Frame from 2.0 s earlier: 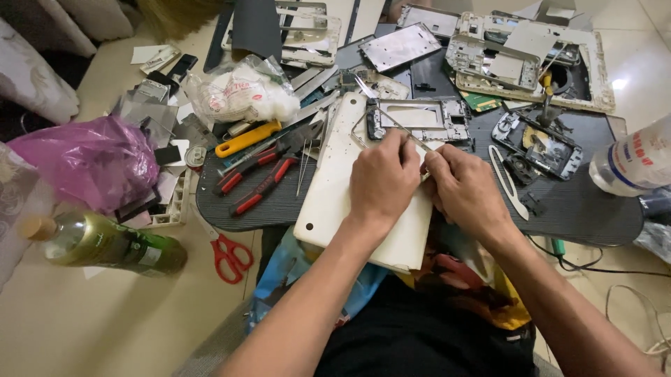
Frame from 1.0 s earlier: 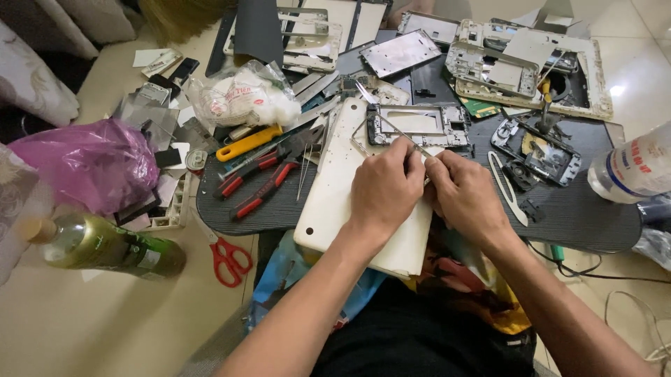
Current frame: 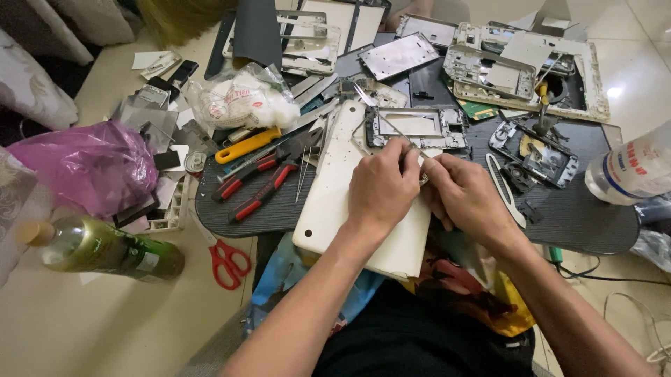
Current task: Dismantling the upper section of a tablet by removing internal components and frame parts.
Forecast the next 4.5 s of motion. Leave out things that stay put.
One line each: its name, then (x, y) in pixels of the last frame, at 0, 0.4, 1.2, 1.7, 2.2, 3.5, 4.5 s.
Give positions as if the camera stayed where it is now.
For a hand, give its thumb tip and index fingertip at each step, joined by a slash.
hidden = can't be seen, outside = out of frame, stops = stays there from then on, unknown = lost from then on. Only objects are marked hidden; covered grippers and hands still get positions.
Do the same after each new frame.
right hand: (428, 162)/(422, 191) (434, 161)/(424, 190) (429, 162)/(420, 191) (431, 166)/(419, 187) (433, 161)/(432, 151) (410, 199)/(427, 164) (411, 195)/(429, 165)

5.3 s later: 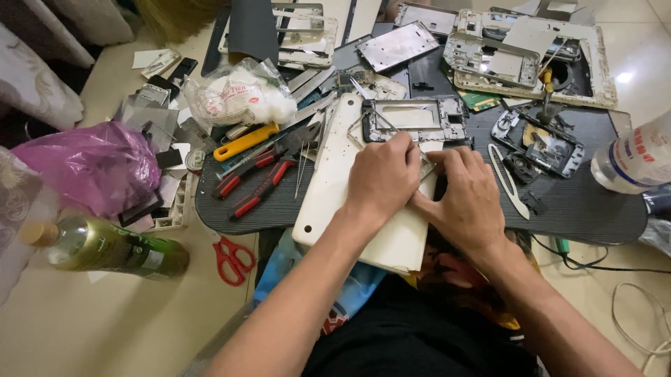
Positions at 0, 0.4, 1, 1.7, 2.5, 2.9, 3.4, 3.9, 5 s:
left hand: (419, 151)/(410, 160) (421, 152)/(412, 162) (412, 147)/(408, 155) (416, 151)/(411, 161) (413, 148)/(407, 157) (412, 149)/(409, 160) (417, 152)/(409, 162) (411, 145)/(409, 156) (420, 159)/(425, 164)
right hand: (411, 189)/(429, 157) (409, 189)/(430, 157) (410, 187)/(431, 158) (412, 189)/(432, 158) (409, 188)/(431, 159) (410, 190)/(431, 159) (410, 191)/(429, 160) (405, 184)/(431, 160) (438, 160)/(434, 163)

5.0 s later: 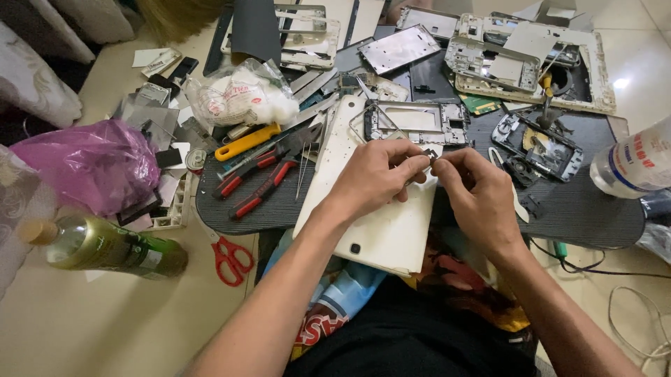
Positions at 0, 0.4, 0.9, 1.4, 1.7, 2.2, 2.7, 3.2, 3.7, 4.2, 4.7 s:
thin silver phone bezel frame: (391, 148) (390, 147) (390, 146) (389, 146) (386, 144) (384, 146) (378, 152) stops
grey phone midframe with black edge: (415, 123) (415, 123) (415, 123) (415, 123) (415, 123) (415, 123) (393, 123) stops
small metal blade: (428, 153) (416, 140) (403, 139) (403, 141) (403, 142) hidden hidden hidden hidden hidden hidden
small black plastic fragment: (433, 158) (474, 148) stops
left hand: (422, 161)/(427, 166) (417, 147)/(418, 152) (402, 147)/(404, 157) (410, 149)/(409, 155) (403, 144)/(403, 153) (390, 150)/(391, 153) (396, 152)/(387, 161) stops
right hand: (440, 163)/(435, 166) (490, 145)/(467, 176) (411, 182)/(433, 151) (407, 189)/(426, 165) (418, 174)/(427, 162) (394, 180)/(425, 162) (397, 187)/(419, 162) stops

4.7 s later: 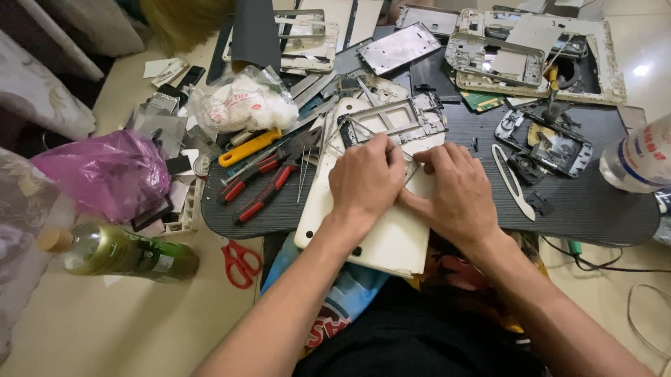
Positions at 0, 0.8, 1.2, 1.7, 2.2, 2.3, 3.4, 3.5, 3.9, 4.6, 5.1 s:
left hand: (398, 153)/(393, 161) (395, 151)/(390, 157) (399, 155)/(393, 163) (399, 154)/(393, 163) (394, 152)/(391, 161) (397, 154)/(392, 163) (398, 153)/(393, 163) (395, 154)/(393, 163) (396, 153)/(393, 164) (394, 153)/(390, 164) (381, 147)/(384, 155)
right hand: (398, 187)/(419, 158) (398, 184)/(418, 158) (402, 184)/(417, 159) (401, 183)/(414, 160) (401, 184)/(412, 161) (401, 183)/(411, 158) (402, 182)/(412, 159) (405, 183)/(413, 159) (402, 182)/(413, 159) (402, 184)/(413, 160) (395, 183)/(397, 144)

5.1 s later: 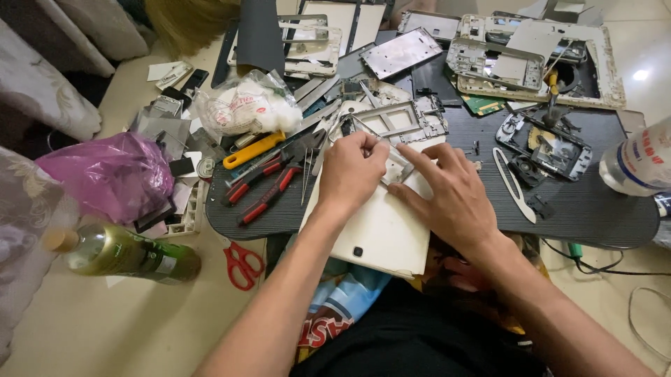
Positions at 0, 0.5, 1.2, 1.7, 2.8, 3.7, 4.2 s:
left hand: (383, 150)/(385, 158) (383, 150)/(385, 157) (386, 152)/(387, 161) (395, 151)/(391, 161) (393, 148)/(391, 157) (399, 151)/(395, 157) (401, 154)/(395, 162)
right hand: (396, 185)/(398, 147) (395, 185)/(409, 157) (395, 184)/(406, 159) (398, 182)/(420, 164) stops

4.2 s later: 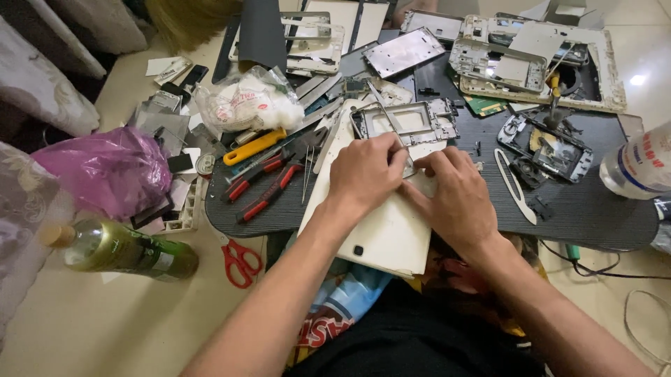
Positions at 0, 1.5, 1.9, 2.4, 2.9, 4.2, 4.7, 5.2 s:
thin silver phone bezel frame: (383, 141) (382, 141) (383, 141) (383, 141) (383, 143) (384, 152) (400, 162) (400, 168)
grey phone midframe with black edge: (404, 123) (404, 123) (404, 123) (404, 123) (404, 123) (410, 131) (434, 158) (440, 163)
small metal blade: hidden hidden hidden hidden hidden (352, 114) (344, 111) (352, 138)
left hand: (403, 154)/(397, 162) (401, 145)/(396, 156) (400, 148)/(394, 157) (402, 151)/(397, 161) (405, 153)/(398, 162) (357, 118)/(368, 129) (342, 115)/(354, 121) (355, 145)/(360, 156)
right hand: (404, 180)/(419, 166) (412, 172)/(416, 168) (410, 172)/(416, 168) (413, 172)/(416, 169) (412, 173)/(415, 169) (403, 154)/(398, 144) (398, 178)/(412, 176) (389, 181)/(402, 143)

